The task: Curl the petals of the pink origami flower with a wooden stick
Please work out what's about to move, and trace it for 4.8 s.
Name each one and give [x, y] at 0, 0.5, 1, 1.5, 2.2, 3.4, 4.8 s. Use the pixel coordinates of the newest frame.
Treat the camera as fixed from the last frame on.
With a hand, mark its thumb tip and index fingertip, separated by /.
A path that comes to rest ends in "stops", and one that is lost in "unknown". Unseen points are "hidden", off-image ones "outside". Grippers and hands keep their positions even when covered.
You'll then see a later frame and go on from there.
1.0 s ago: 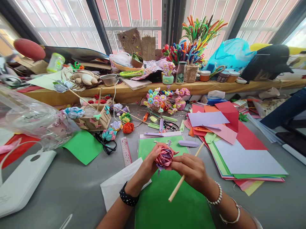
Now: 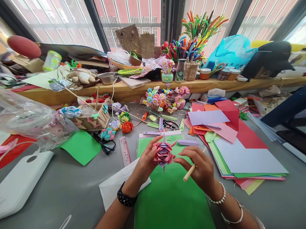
pink and purple origami flower: [164, 154] [171, 161] [170, 172] [173, 180] [171, 173] [170, 169] [171, 168]
wooden stick: [197, 163] [189, 151] [191, 157] [190, 160] [188, 160] [186, 158] [185, 159]
left hand: [158, 146]/[163, 138] [169, 162]/[166, 137] [161, 158]/[176, 151] [175, 165]/[173, 164] [173, 164]/[171, 162] [168, 161]/[170, 161] [167, 162]/[169, 164]
right hand: [177, 159]/[179, 156] [181, 150]/[181, 149] [179, 156]/[181, 159] [176, 159]/[178, 164] [175, 163]/[176, 162] [174, 161]/[172, 162] [173, 161]/[173, 163]

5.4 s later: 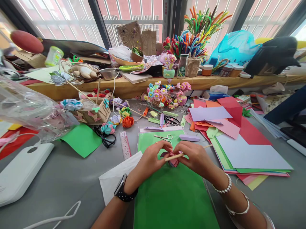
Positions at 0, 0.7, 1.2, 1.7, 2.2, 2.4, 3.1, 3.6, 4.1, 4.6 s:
pink and purple origami flower: [173, 158] [174, 153] [174, 158] [174, 155] [174, 156] [174, 157] [173, 155] [173, 155] [172, 152] [166, 162]
wooden stick: [187, 153] [190, 154] [191, 155] [193, 157] [193, 154] [193, 155] [193, 153] [194, 156] [198, 152] [196, 164]
left hand: [169, 155]/[172, 151] [169, 153]/[174, 151] [168, 153]/[171, 152] [168, 153]/[171, 154] [167, 153]/[171, 152] [167, 153]/[170, 153] [167, 153]/[171, 153] [166, 152]/[166, 159] [170, 150]/[171, 143] [162, 140]/[174, 152]
right hand: [174, 154]/[175, 156] [176, 152]/[173, 151] [176, 155]/[173, 153] [177, 155]/[173, 155] [178, 151]/[176, 149] [178, 152]/[176, 150] [179, 150]/[175, 148] [179, 151]/[175, 150] [182, 148]/[180, 150] [179, 166]/[179, 163]

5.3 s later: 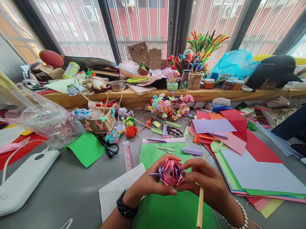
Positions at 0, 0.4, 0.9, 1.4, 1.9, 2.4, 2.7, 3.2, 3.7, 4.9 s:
pink and purple origami flower: [171, 174] [167, 165] [161, 149] [172, 157] [174, 161] [177, 153] [175, 154] [175, 156] stops
wooden stick: [202, 189] [198, 176] [201, 158] [197, 165] [196, 168] [202, 161] [204, 162] [202, 164] [202, 165] [201, 167]
left hand: [176, 199]/[179, 161] [172, 183]/[174, 153] [164, 157]/[167, 148] [176, 167]/[177, 155] [178, 169]/[178, 158] [170, 159]/[170, 150] [174, 165]/[178, 162] [175, 164]/[176, 167] [173, 164]/[176, 163] [170, 168]/[179, 165]
right hand: [184, 183]/[182, 184] [191, 181]/[183, 171] [199, 159]/[191, 154] [186, 166]/[181, 164] [183, 172]/[182, 173] [184, 162]/[180, 162] [182, 163]/[178, 163] [180, 164]/[177, 165] [180, 163]/[175, 162] [180, 167]/[179, 169]

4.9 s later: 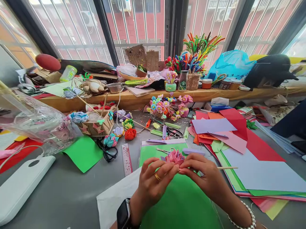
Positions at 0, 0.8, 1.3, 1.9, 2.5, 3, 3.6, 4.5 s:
pink and purple origami flower: [175, 159] [173, 162] [171, 161] [171, 162] [168, 159] [169, 161] [168, 163] [165, 164]
wooden stick: [203, 169] [193, 171] [192, 169] [192, 169] [190, 169] [191, 170] [198, 181] [208, 176]
left hand: [171, 171]/[180, 167] [168, 157]/[178, 157] [169, 161]/[173, 151] [170, 162]/[174, 152] [170, 163]/[172, 154] [170, 164]/[173, 155] [164, 166]/[168, 149] [163, 180]/[165, 150]
right hand: [180, 169]/[180, 171] [180, 173]/[180, 176] [179, 172]/[179, 175] [178, 171]/[178, 175] [176, 170]/[179, 175] [177, 171]/[179, 175] [181, 175]/[179, 172] [188, 173]/[189, 161]

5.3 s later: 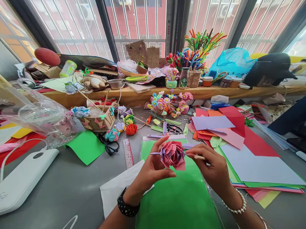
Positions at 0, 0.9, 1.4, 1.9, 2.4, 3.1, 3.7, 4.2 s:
pink and purple origami flower: [172, 155] [173, 146] [181, 148] [179, 158] [182, 159] [180, 178] [178, 187] [178, 182]
wooden stick: [206, 159] [204, 160] [204, 160] [199, 165] [196, 168] [198, 167] [198, 167] [195, 166]
left hand: [177, 175]/[169, 137] [173, 157]/[169, 140] [178, 165]/[176, 150] [176, 162]/[177, 159] [177, 161]/[178, 161] [179, 167]/[179, 169] [178, 173]/[178, 171] [179, 170]/[176, 171]
right hand: [191, 154]/[187, 155] [188, 157]/[185, 155] [187, 156]/[187, 158] [182, 161]/[182, 163] [181, 163]/[179, 164] [186, 167]/[178, 165] [180, 170]/[182, 172] [181, 170]/[182, 171]

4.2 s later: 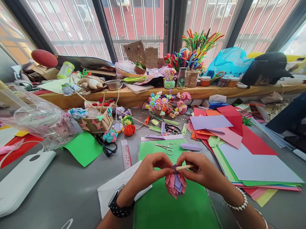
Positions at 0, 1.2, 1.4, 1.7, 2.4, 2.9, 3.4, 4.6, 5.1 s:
pink and purple origami flower: [175, 183] [176, 172] [177, 171] [176, 171] [176, 178] [177, 181] [176, 181] [174, 164] [175, 165]
wooden stick: [192, 166] [193, 168] [195, 167] [195, 170] [197, 163] [194, 162] [193, 163] [195, 156] [197, 155]
left hand: [176, 171]/[173, 171] [170, 165]/[175, 167] [172, 166]/[176, 165] [169, 165]/[174, 166] [172, 165]/[171, 165] [173, 168]/[173, 165] [173, 166]/[174, 167] [183, 174]/[177, 157] [174, 161]/[175, 156]
right hand: [179, 170]/[179, 171] [181, 164]/[178, 167] [181, 163]/[178, 166] [181, 166]/[176, 165] [181, 164]/[178, 167] [178, 165]/[179, 170] [178, 166]/[181, 171] [181, 156]/[178, 155] [185, 154]/[180, 150]

